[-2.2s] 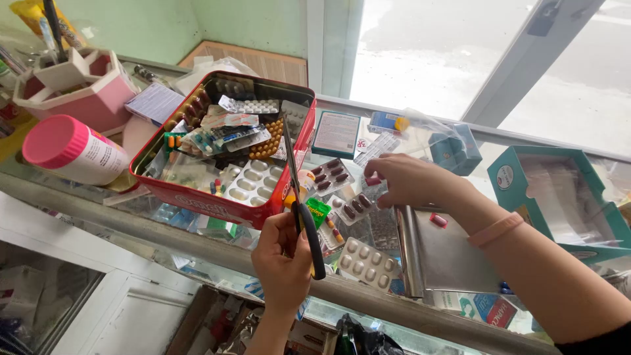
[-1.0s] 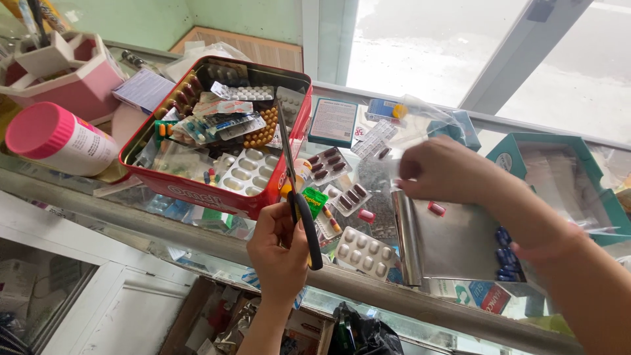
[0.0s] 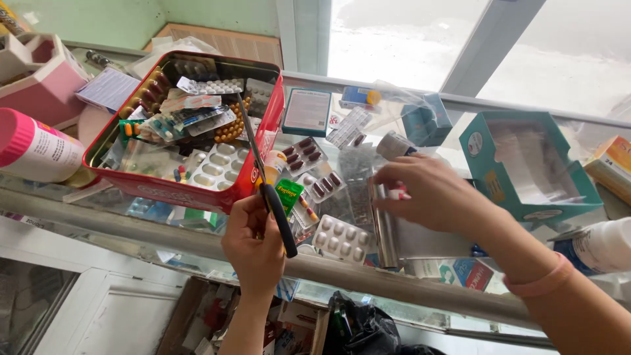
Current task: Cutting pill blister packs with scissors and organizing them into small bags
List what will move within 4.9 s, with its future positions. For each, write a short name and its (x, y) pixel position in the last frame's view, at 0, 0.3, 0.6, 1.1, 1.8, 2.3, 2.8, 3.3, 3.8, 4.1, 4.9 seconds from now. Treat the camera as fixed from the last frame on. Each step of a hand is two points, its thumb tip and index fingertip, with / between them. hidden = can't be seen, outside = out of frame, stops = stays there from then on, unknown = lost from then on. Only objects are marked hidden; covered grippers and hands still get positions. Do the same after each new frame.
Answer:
black-handled scissors: (265, 185) (247, 185) (218, 283) (330, 332) (442, 325) (431, 321) (433, 309) (429, 303) (430, 317) (438, 308) (434, 301)
blister pack of white oval tablets: (341, 240) (329, 238) (332, 236) (338, 223) (452, 243) (456, 243) (453, 234) (446, 237) (453, 232) (446, 238) (452, 234)
left hand: (273, 214)/(272, 202) (271, 214)/(261, 198) (283, 302)/(274, 300) outside/(361, 343) outside/(451, 354) outside/(435, 353) (460, 329)/(456, 342) (453, 316)/(451, 345) (452, 333)/(453, 349) (459, 325)/(458, 347) (451, 314)/(456, 348)
right hand: (372, 205)/(373, 191) (335, 259)/(346, 232) (341, 256)/(349, 222) (346, 221)/(355, 211) (471, 253)/(476, 259) (483, 227)/(487, 237) (474, 251)/(475, 212) (464, 253)/(461, 218) (469, 251)/(469, 215) (458, 258)/(458, 222) (456, 254)/(454, 215)

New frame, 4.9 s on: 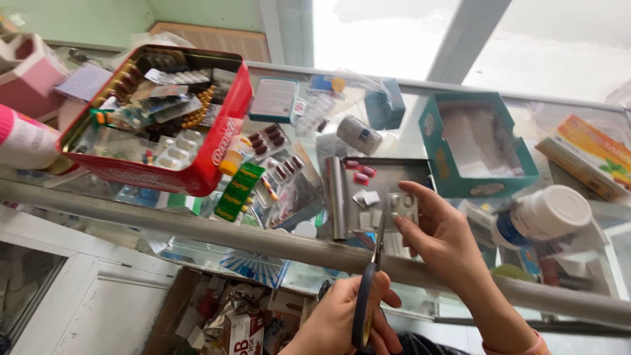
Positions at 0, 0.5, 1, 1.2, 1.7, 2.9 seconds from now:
black-handled scissors: (374, 264) (156, 219) (197, 230) (191, 224) (202, 225) (254, 247)
blister pack of white oval tablets: (402, 207) (293, 183) stops
bunch of printed foil blister strips: (153, 108) (153, 108) (153, 108) (135, 104) (168, 87) (128, 113)
left hand: (384, 274)/(393, 307) (164, 215)/(186, 194) (203, 225)/(220, 206) (216, 217)/(232, 211) (219, 227)/(247, 211) (273, 256)/(277, 245)
right hand: (396, 221)/(398, 187) (281, 194)/(281, 160) (155, 131)/(119, 99) (128, 109)/(117, 96) (144, 58)/(154, 72) (95, 122)/(99, 115)

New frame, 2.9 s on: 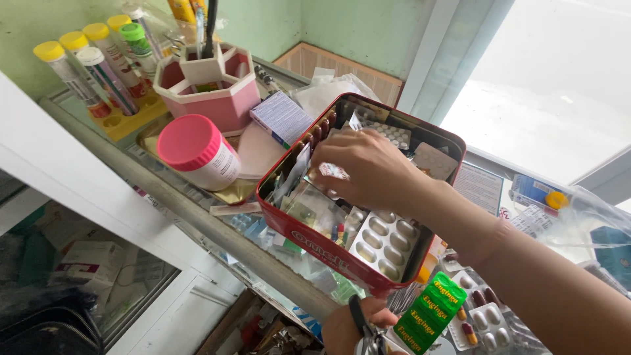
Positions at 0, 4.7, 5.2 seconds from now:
bunch of printed foil blister strips: (330, 171) (367, 176) (367, 176)
right hand: (314, 184)/(315, 174) (428, 164)/(428, 162) (405, 237)/(387, 184)

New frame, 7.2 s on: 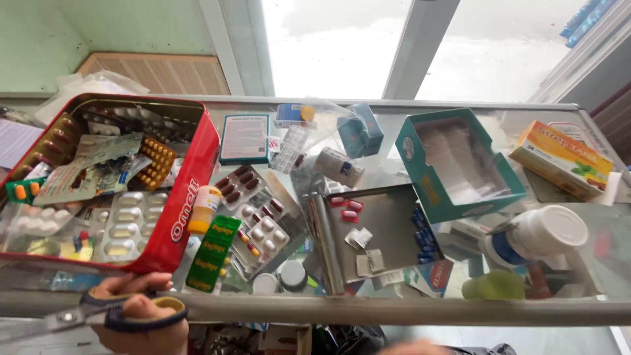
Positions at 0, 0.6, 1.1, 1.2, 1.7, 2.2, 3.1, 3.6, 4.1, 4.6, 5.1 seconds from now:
black-handled scissors: (89, 314) (103, 306) (391, 354) (407, 350) (412, 308) (415, 307) (411, 304) (420, 301) (425, 307) (421, 301) (16, 353)
blister pack of orange round tablets: hidden (361, 236) (431, 261) (436, 266) (435, 239) (436, 233) (438, 224) (426, 235) (426, 228) (431, 226) (272, 265)
left hand: (131, 295)/(129, 283) (132, 294)/(134, 286) outside outside (437, 318)/outside (437, 320)/(440, 352) (432, 314)/(442, 347) (446, 309)/outside (444, 320)/(451, 353) (443, 308)/(446, 354) outside/(110, 301)

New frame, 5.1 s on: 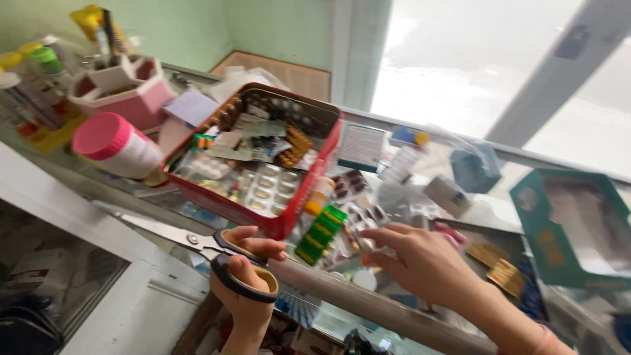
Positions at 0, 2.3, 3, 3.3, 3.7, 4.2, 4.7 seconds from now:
black-handled scissors: (207, 246) (232, 274) outside outside outside outside outside
silver blister pack of six round pills: hidden (537, 255) (567, 295) (573, 291) (561, 292) (572, 309) (624, 346)
left hand: (233, 255)/(256, 236) (257, 246)/(288, 257) outside outside outside outside outside/(428, 340)
right hand: (368, 253)/(357, 236) (543, 267)/(551, 235) (563, 305)/(581, 262) (568, 303)/(584, 261) (561, 303)/(570, 262) (587, 320)/(594, 280) outside

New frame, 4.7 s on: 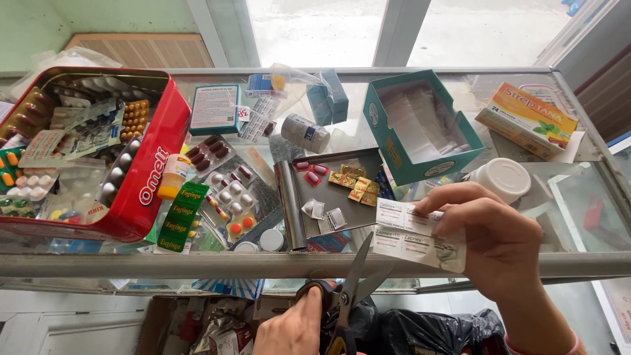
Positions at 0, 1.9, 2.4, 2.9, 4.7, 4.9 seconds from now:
black-handled scissors: (344, 304) hidden hidden (265, 261) hidden (404, 291)
silver blister pack of six round pills: (418, 235) (141, 74) (149, 76) stops
silver blister pack of four round pills: hidden (70, 180) (70, 180) (70, 180) (410, 214) (422, 228)
bunch of printed foil blister strips: (92, 130) (92, 130) (92, 130) (51, 117) (96, 115) (96, 115)
right hand: (432, 248)/(439, 231) (133, 51)/(140, 59) (81, 179)/(55, 141) (43, 131)/(41, 126) (416, 221)/(424, 193) (429, 234)/(436, 211)

